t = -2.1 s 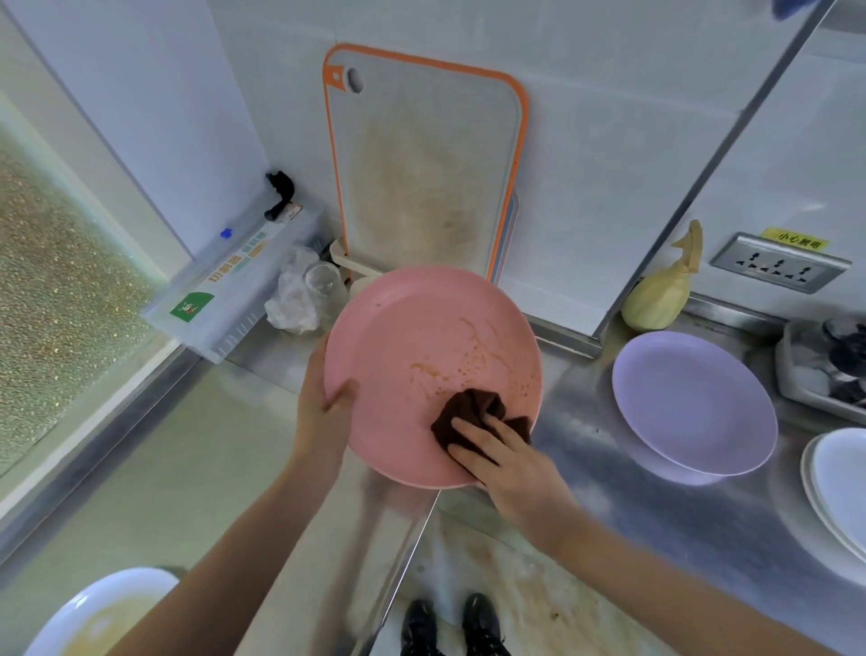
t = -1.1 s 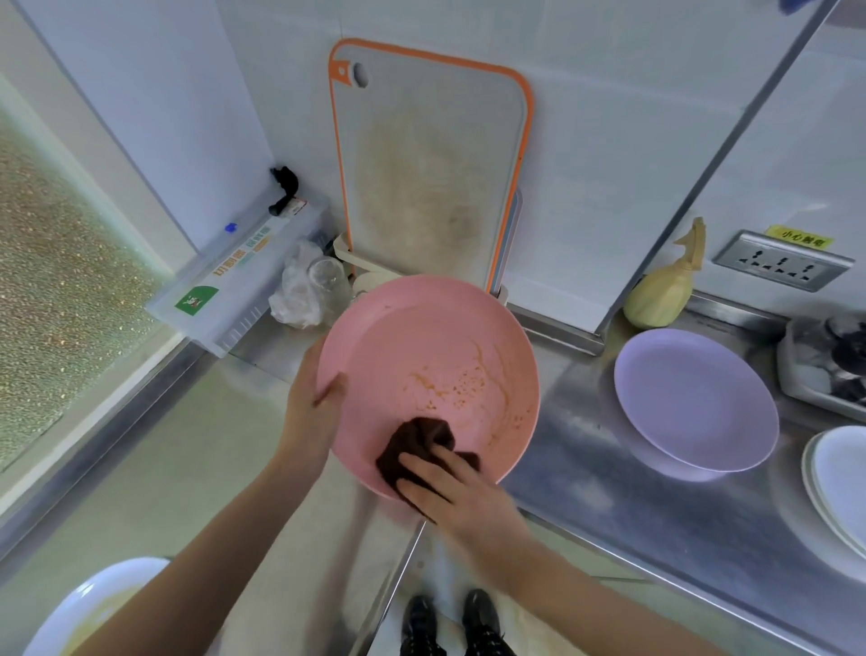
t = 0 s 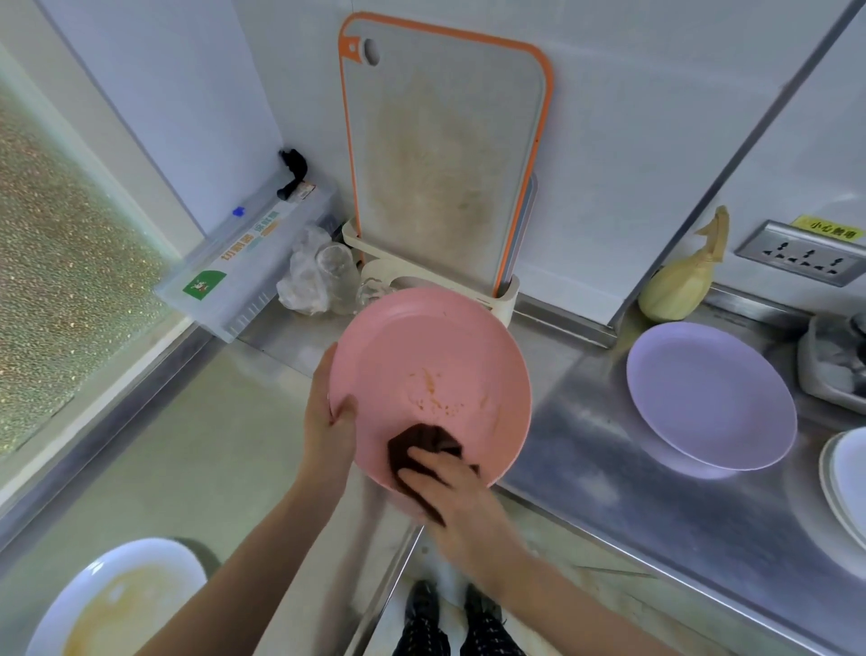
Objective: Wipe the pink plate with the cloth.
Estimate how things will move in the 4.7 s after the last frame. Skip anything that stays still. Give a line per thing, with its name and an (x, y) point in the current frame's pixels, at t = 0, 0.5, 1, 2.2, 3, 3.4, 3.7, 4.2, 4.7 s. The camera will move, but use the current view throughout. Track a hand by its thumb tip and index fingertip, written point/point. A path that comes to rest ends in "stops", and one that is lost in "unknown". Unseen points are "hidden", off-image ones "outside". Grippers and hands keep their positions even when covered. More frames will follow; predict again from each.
pink plate: (430, 390) (426, 393) (487, 393) (503, 384) (462, 391) (443, 376) (443, 378) (449, 369) (470, 365)
dark brown cloth: (425, 453) (509, 401) (450, 405) (444, 379) (508, 438) (421, 450) (506, 428) (599, 430) (591, 427)
left hand: (355, 406)/(345, 346) (349, 387)/(355, 321) (399, 360)/(406, 327) (406, 354)/(410, 302) (380, 375)/(385, 330) (355, 368)/(351, 322) (356, 351)/(366, 302) (365, 351)/(368, 301) (378, 350)/(384, 298)
right hand: (414, 510)/(399, 472) (508, 461)/(491, 435) (441, 429)/(460, 370) (437, 421)/(426, 373) (512, 453)/(502, 412) (390, 497)/(410, 455) (496, 463)/(496, 419) (584, 418)/(603, 393) (578, 454)/(594, 375)

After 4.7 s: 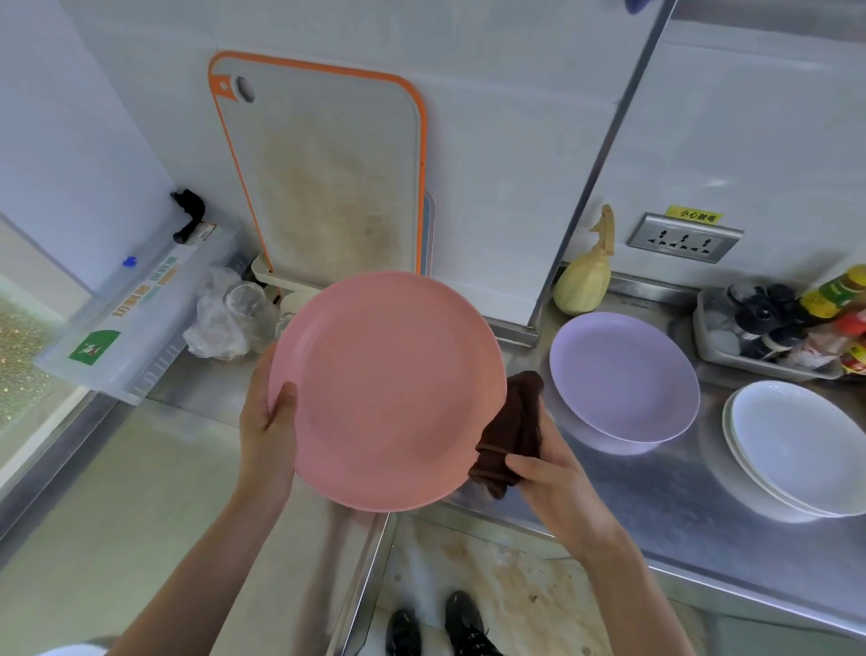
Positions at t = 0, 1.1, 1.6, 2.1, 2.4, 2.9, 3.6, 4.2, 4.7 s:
pink plate: (388, 391) (430, 411) (464, 378) (463, 440) (448, 434) (452, 430) (454, 445) (457, 423) (456, 417)
dark brown cloth: (509, 433) (552, 397) (556, 411) (557, 391) (562, 426) (549, 429) (504, 381) (566, 421) (503, 448)
left hand: (290, 392)/(286, 338) (365, 352)/(394, 304) (406, 406)/(381, 367) (397, 407)/(407, 373) (391, 428)/(392, 403) (401, 420)/(400, 394) (406, 395)/(418, 371) (397, 398)/(380, 377) (386, 445)/(389, 423)
right hand: (499, 462)/(506, 381) (529, 382)/(553, 355) (553, 389)/(569, 390) (542, 382)/(560, 359) (552, 411)/(577, 402) (536, 423)/(564, 407) (492, 380)/(510, 358) (553, 410)/(584, 398) (485, 446)/(521, 422)

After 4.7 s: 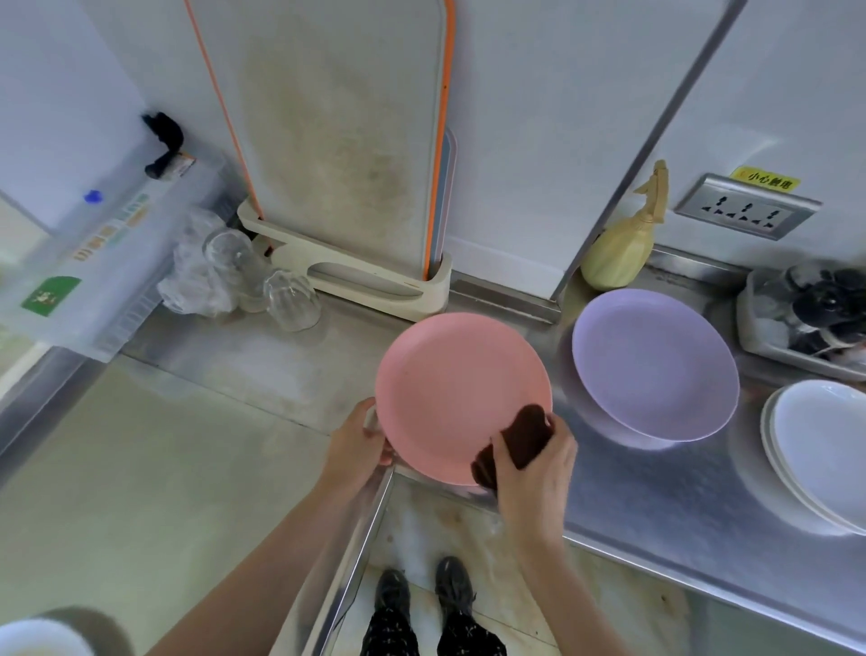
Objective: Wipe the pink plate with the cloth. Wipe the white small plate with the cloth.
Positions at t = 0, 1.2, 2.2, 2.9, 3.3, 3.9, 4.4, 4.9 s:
pink plate: (463, 398) (466, 387) (490, 396) stops
dark brown cloth: (516, 442) (416, 440) (443, 448) (455, 450) (222, 583) outside outside outside
small white plate: (41, 641) (41, 641) (41, 641) (41, 641) (41, 641) (41, 641) (124, 648) (109, 630)
left hand: (383, 426)/(387, 401) (379, 367)/(380, 372) (413, 421)/(413, 406) (408, 406)/(415, 434) (203, 547)/(223, 531) outside outside outside
right hand: (495, 438)/(538, 413) (416, 441)/(399, 420) (445, 451)/(430, 430) (455, 462)/(436, 426) (218, 653)/(196, 549) outside outside outside

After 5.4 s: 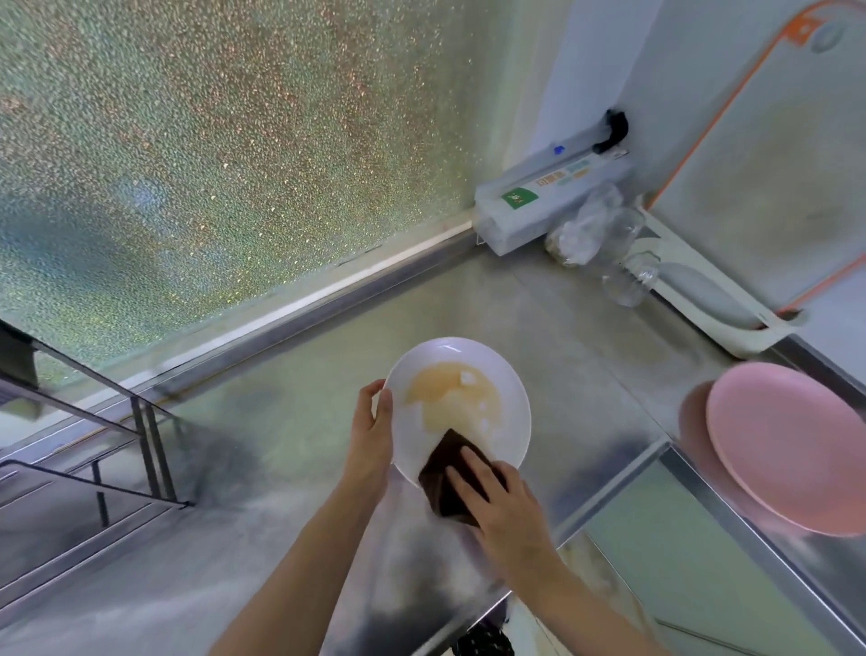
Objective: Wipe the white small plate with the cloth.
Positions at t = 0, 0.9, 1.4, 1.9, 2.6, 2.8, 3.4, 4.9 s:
dark brown cloth: (455, 473) (492, 482) (447, 491) (458, 482) (482, 488) (530, 454) (467, 456) (463, 439)
small white plate: (457, 413) (469, 445) (465, 445) (474, 446) (481, 450) (481, 453) (488, 470) (494, 451)
left hand: (387, 386)/(393, 379) (423, 408)/(426, 400) (410, 468)/(399, 417) (421, 468)/(407, 424) (437, 451)/(417, 401) (442, 447)/(425, 399) (445, 448)/(427, 410) (442, 439)/(440, 425)
right hand: (466, 533)/(451, 474) (470, 533)/(490, 485) (436, 548)/(437, 503) (443, 539)/(441, 501) (483, 539)/(475, 511) (540, 516)/(532, 478) (476, 506)/(459, 458) (459, 485)/(449, 440)

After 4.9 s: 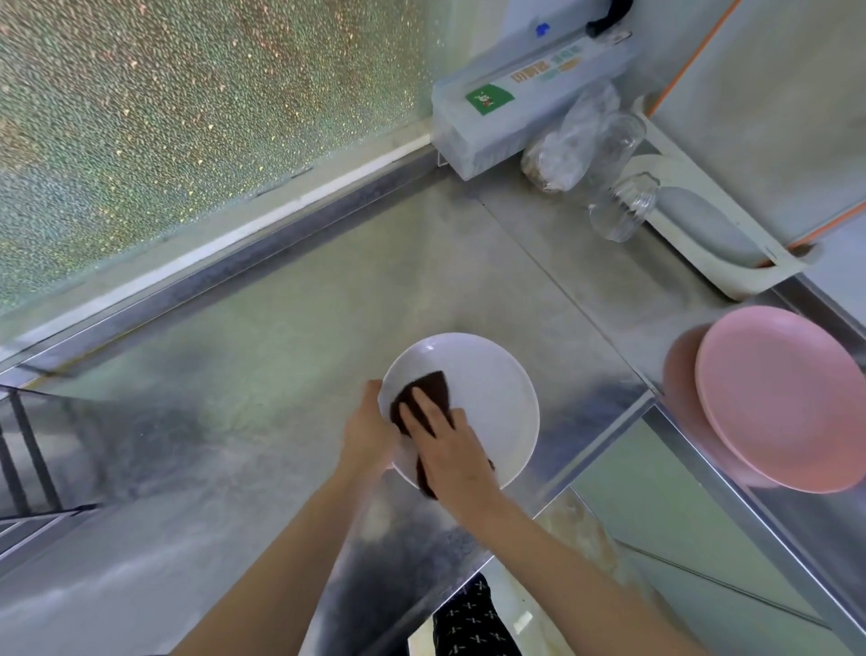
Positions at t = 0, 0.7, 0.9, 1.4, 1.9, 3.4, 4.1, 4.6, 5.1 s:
dark brown cloth: (422, 408) (509, 408) (501, 414) (452, 399) (489, 386) (758, 494) outside outside outside
small white plate: (460, 413) (451, 404) (446, 407) (416, 455) (437, 433) (655, 392) outside outside outside
left hand: (396, 412)/(393, 396) (386, 436)/(384, 407) (383, 442)/(380, 419) (433, 345)/(436, 345) (388, 362)/(395, 362) (643, 417)/(606, 385) outside outside outside
right hand: (418, 463)/(406, 410) (492, 431)/(514, 383) (469, 454)/(491, 417) (471, 472)/(440, 415) (499, 426)/(484, 364) (777, 479)/(798, 466) outside outside outside

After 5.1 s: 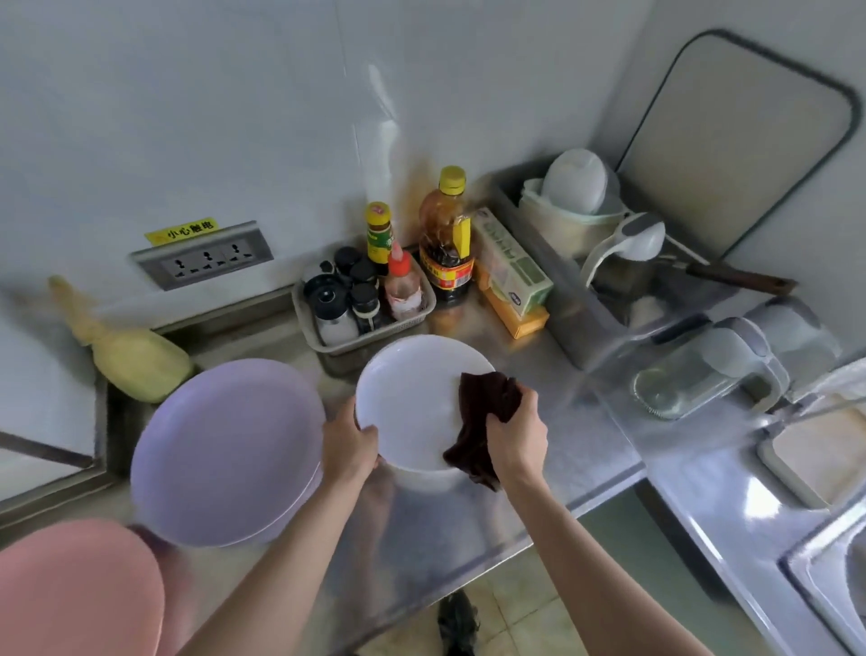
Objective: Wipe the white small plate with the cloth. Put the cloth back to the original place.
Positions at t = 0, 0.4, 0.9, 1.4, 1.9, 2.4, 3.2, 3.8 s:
dark brown cloth: (482, 423) (483, 415) (527, 439) (682, 552) outside outside outside outside
small white plate: (426, 403) (422, 404) (411, 387) stops
left hand: (367, 429)/(368, 398) (363, 417)/(359, 392) (464, 364)/(449, 367) (673, 520)/(659, 506) outside outside outside outside
right hand: (502, 417)/(516, 385) (498, 401)/(508, 379) (519, 408)/(531, 374) (750, 543)/(757, 511) outside outside outside outside

